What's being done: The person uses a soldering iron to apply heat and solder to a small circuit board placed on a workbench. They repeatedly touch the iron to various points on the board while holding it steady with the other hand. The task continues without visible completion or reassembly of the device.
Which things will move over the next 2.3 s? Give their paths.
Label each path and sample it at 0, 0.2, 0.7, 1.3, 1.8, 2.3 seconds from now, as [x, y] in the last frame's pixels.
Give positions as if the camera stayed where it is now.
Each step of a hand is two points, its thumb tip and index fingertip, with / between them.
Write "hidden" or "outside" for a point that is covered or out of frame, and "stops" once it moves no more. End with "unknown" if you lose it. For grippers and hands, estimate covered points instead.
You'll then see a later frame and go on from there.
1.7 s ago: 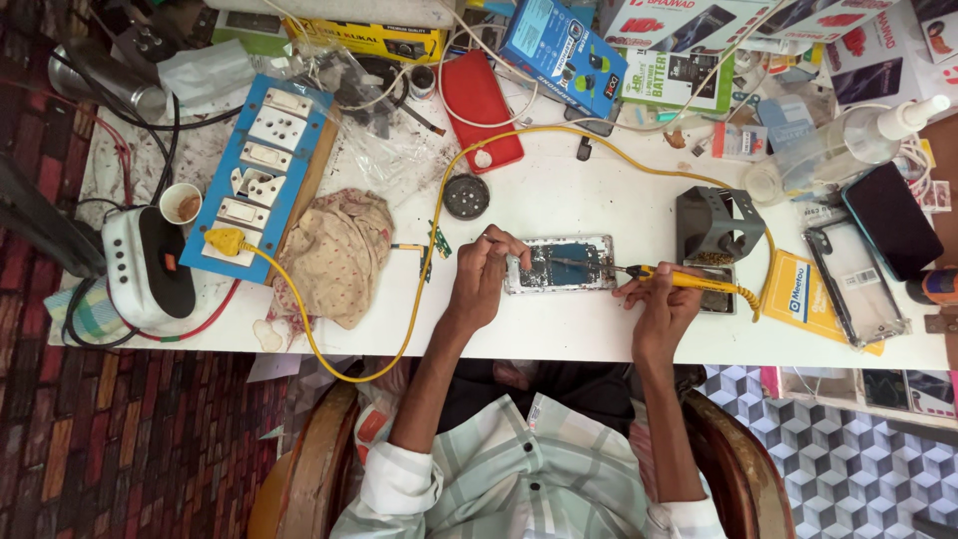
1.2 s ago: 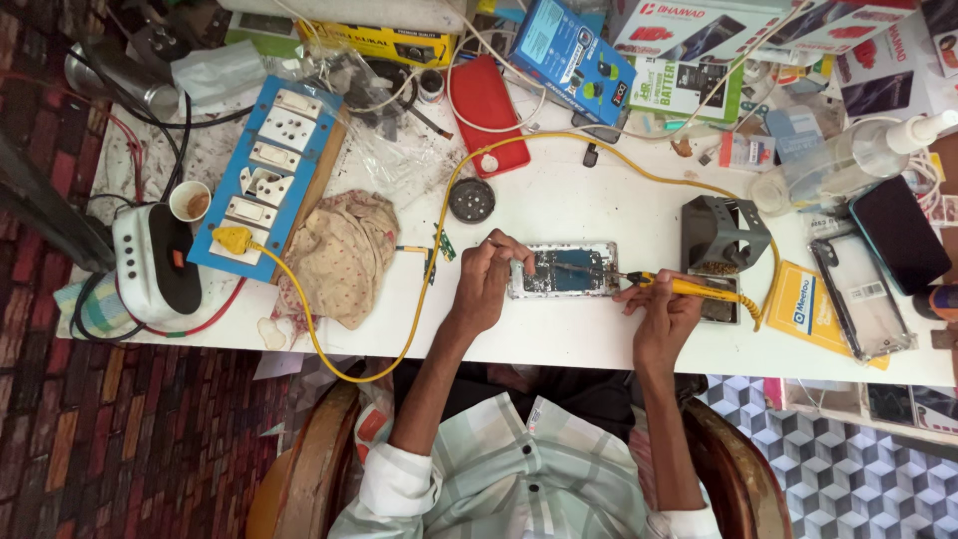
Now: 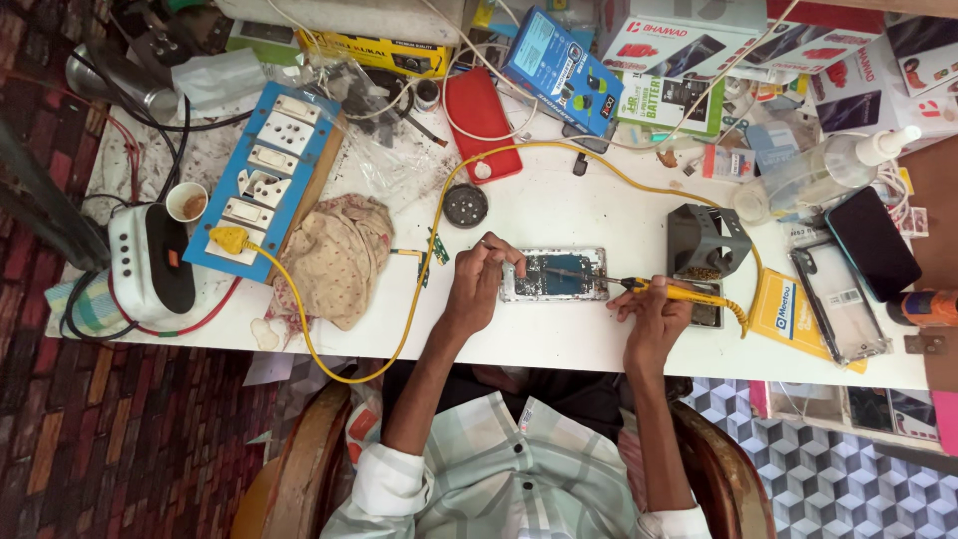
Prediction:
yellow soldering iron: [657, 289] [655, 287] [653, 284] [656, 288] [653, 289] [634, 331]
right hand: [660, 279]/[651, 286] [659, 278]/[651, 281] [656, 276]/[648, 278] [659, 277]/[652, 282] [654, 278]/[649, 284] [635, 314]/[641, 334]

